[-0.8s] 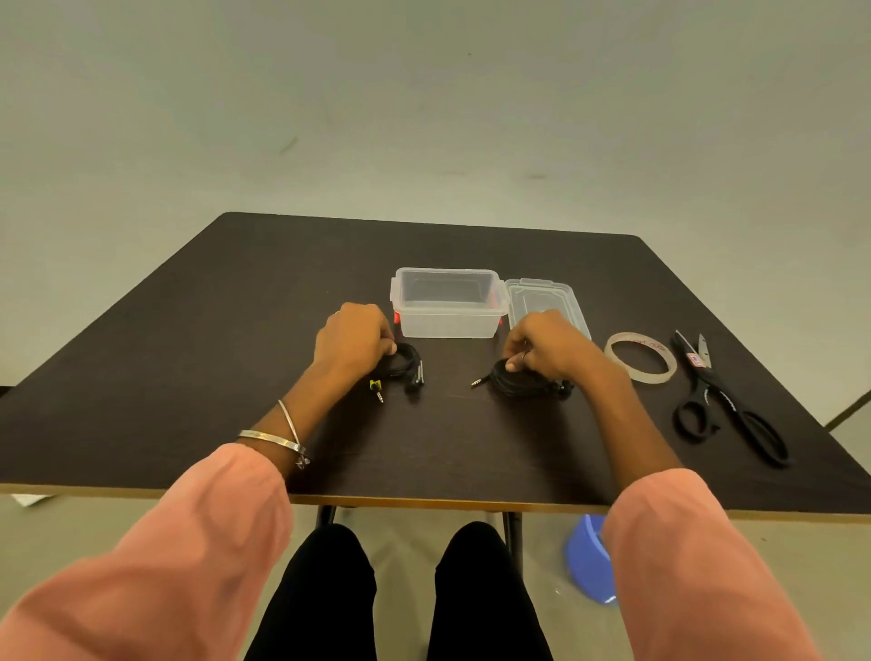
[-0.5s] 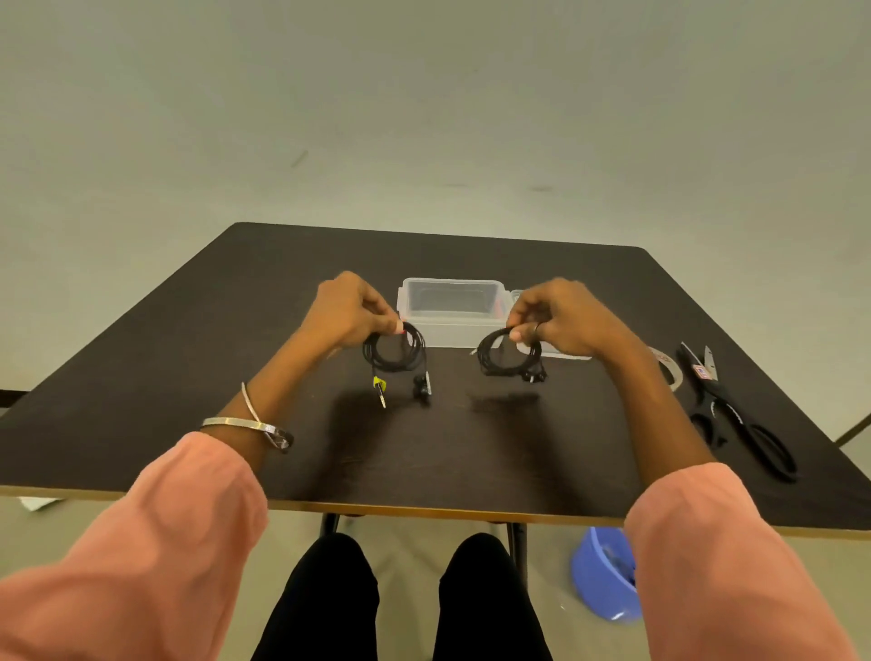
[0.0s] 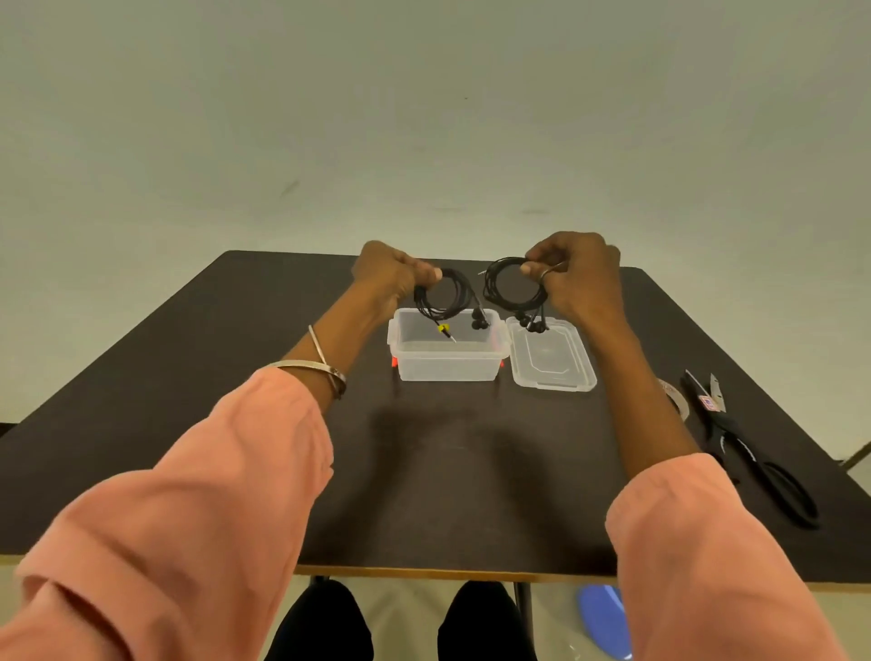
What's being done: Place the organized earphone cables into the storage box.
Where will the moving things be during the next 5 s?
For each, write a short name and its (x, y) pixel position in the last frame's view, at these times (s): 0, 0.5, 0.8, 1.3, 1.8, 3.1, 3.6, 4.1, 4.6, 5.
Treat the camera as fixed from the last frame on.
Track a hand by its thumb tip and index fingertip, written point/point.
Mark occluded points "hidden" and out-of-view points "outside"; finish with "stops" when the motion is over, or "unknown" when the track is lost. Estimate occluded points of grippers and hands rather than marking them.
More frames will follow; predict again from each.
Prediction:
coiled black earphones with yellow tag: (444, 296) (438, 345) (429, 345) (429, 345) (429, 345) (429, 345) (429, 345) hidden hidden hidden
coiled black earphones: (514, 286) (503, 298) (469, 287) (453, 331) (457, 338) (462, 339) (462, 339) hidden hidden hidden
clear plastic lid: (551, 354) (551, 354) (551, 354) (551, 354) (551, 354) (588, 309) (477, 292) (442, 319) (445, 330) (446, 330)
left hand: (445, 281)/(431, 277) (415, 318)/(406, 314) (418, 314)/(406, 305) (392, 310)/(389, 303) (391, 310)/(386, 307) (546, 330)/(553, 322) (430, 264)/(421, 285) (395, 309)/(385, 310) (401, 325)/(394, 335) (402, 324)/(383, 334)
right hand: (524, 264)/(528, 257) (514, 281)/(517, 272) (486, 275)/(483, 261) (472, 319)/(479, 312) (474, 334)/(481, 316) (625, 306)/(645, 276) (522, 315)/(510, 286) (496, 325)/(501, 304) (500, 333)/(503, 325) (495, 334)/(504, 340)

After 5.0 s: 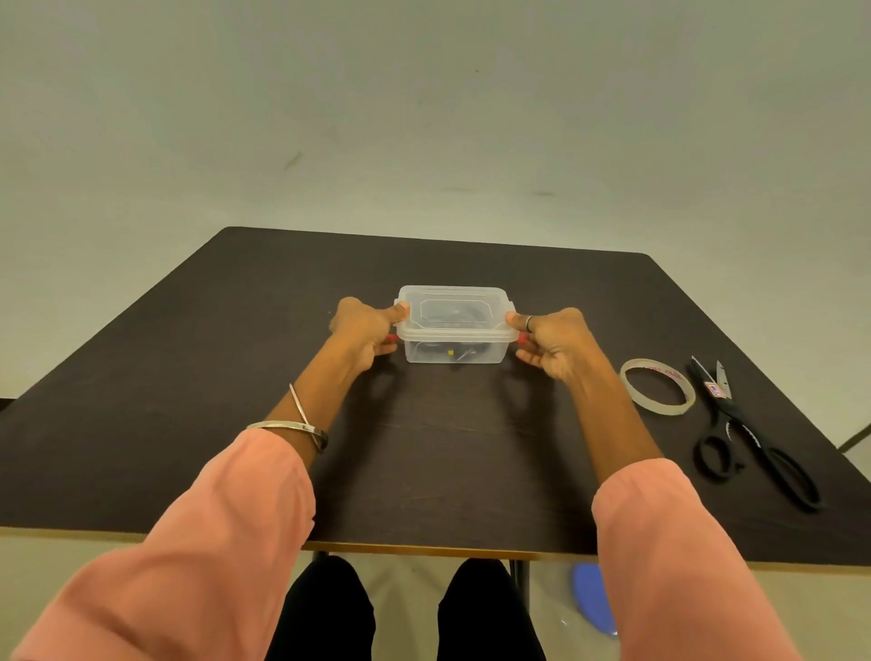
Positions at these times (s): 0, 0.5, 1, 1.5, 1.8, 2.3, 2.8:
clear plastic box with red latches: (457, 335) (457, 335) (494, 324) (644, 296) (652, 305) (661, 308) (661, 308)
clear plastic lid: (456, 311) (456, 310) (493, 299) (644, 273) (653, 284) (665, 289) (665, 289)
left hand: (411, 304)/(390, 315) (403, 300)/(398, 312) (434, 277)/(420, 284) (547, 225)/(566, 261) (561, 241)/(579, 269) (671, 409)/(668, 383) (648, 402)/(649, 393)
right hand: (504, 317)/(513, 323) (509, 309)/(511, 324) (541, 305)/(548, 303) (695, 283)/(702, 283) (706, 290)/(716, 289) (706, 370)/(753, 374) (722, 410)/(740, 408)

